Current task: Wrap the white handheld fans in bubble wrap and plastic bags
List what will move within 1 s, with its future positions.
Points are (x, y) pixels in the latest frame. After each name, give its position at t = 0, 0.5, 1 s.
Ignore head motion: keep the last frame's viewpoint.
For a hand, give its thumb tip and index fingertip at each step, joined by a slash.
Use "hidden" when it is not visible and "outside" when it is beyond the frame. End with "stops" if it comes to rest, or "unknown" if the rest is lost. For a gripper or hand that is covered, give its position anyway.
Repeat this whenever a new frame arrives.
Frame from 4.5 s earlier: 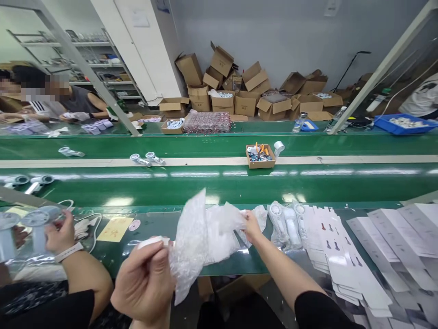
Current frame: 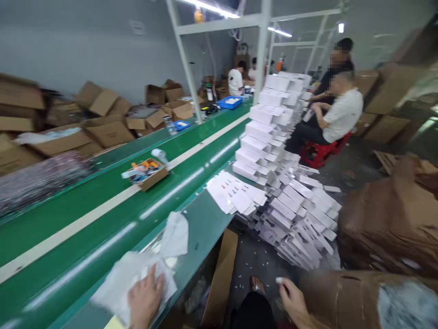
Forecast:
stack of bubble wrap bags: (130, 283) (136, 292) (126, 299)
small bubble wrap bag: (174, 235) (174, 235) (177, 250)
left hand: (157, 278)/(152, 269) (153, 295)/(145, 285) (153, 308)/(156, 302)
right hand: (281, 287)/(279, 284) (179, 230)/(190, 219) (181, 243)/(181, 242)

